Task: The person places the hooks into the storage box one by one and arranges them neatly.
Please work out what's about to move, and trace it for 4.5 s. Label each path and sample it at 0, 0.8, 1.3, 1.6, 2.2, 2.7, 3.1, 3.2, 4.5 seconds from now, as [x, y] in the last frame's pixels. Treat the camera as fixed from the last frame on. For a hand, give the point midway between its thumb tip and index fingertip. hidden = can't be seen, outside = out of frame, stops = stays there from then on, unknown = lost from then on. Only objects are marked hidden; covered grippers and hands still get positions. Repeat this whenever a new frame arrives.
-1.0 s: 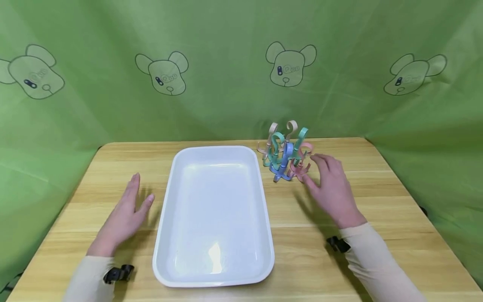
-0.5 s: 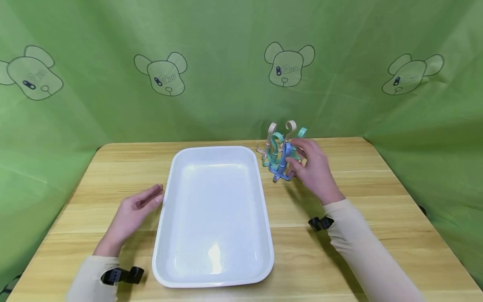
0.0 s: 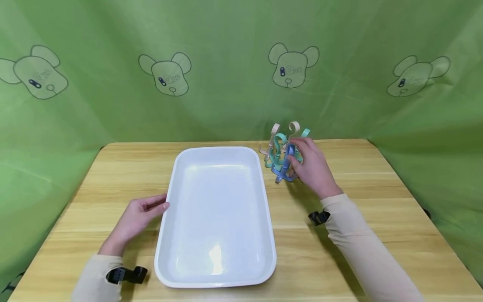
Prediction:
blue plastic four-prong hook: [286, 166] [283, 168] [283, 165] [284, 162] [270, 157] [251, 155] [235, 163] [234, 164] [209, 175]
right hand: [300, 149] [297, 154] [298, 152] [300, 147] [284, 140] [262, 139] [245, 147] [243, 148] [216, 161]

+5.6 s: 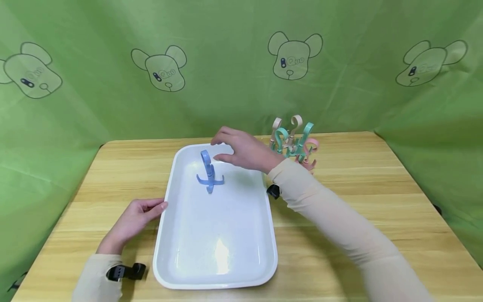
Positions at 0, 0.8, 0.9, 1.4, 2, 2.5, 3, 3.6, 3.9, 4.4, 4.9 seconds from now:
pink plastic four-prong hook: [306, 159] [306, 159] [306, 159] [306, 159] [306, 159] [303, 160] [302, 160] [300, 161] [294, 160] [280, 155] [264, 156]
right hand: [225, 152] [267, 146] [273, 145] [299, 139] [315, 139] [320, 142] [318, 142] [316, 140] [308, 140] [294, 135] [275, 137]

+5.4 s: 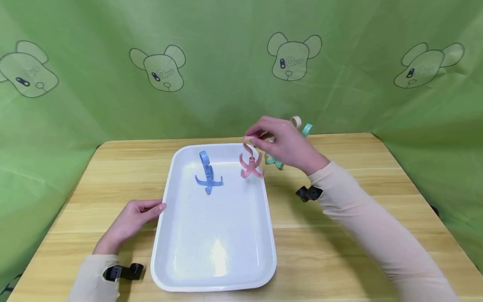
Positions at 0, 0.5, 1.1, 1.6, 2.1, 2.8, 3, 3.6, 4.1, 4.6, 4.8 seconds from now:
pink plastic four-prong hook: [251, 160] [243, 167] [241, 171] stops
mint green plastic four-prong hook: [275, 160] [275, 160] [275, 160] [275, 160] [275, 160] [275, 160] [275, 160] [279, 151] stops
right hand: [260, 141] [251, 148] [250, 154] [252, 154] [260, 150] [286, 138] [290, 134] [292, 133] [293, 135] stops

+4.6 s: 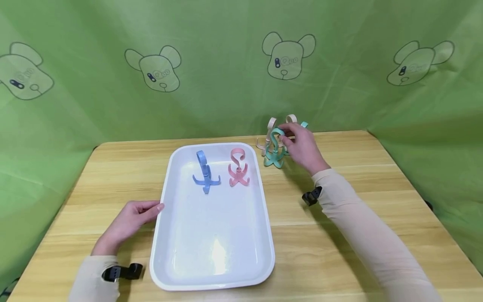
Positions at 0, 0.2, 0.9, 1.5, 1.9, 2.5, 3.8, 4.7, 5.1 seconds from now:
mint green plastic four-prong hook: [275, 150] [277, 149] [281, 151] [280, 155] [280, 158] [267, 166] [226, 189] [211, 200] [211, 202]
right hand: [290, 133] [291, 132] [294, 132] [295, 135] [293, 139] [278, 146] [232, 172] [219, 185] [218, 187]

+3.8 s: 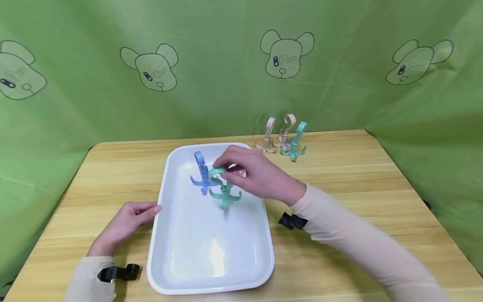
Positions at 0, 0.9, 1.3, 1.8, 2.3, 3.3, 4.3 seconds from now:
mint green plastic four-prong hook: [224, 190] [209, 201] [209, 203] stops
right hand: [230, 172] [217, 186] [216, 188] [216, 190] [220, 188] [243, 177] [276, 154]

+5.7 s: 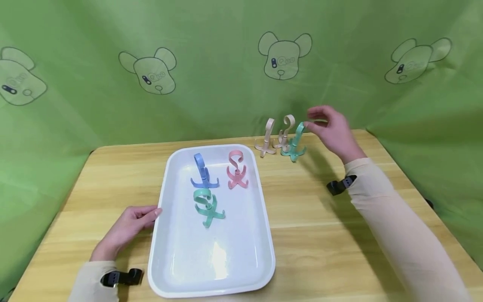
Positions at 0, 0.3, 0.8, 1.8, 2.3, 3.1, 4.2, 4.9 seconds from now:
mint green plastic four-prong hook: [296, 143] [296, 143] [296, 142] [298, 145] [296, 145] [296, 150] [277, 166] [261, 177]
right hand: [316, 117] [314, 120] [312, 127] [314, 126] [312, 125] [312, 130] [293, 145] [272, 159]

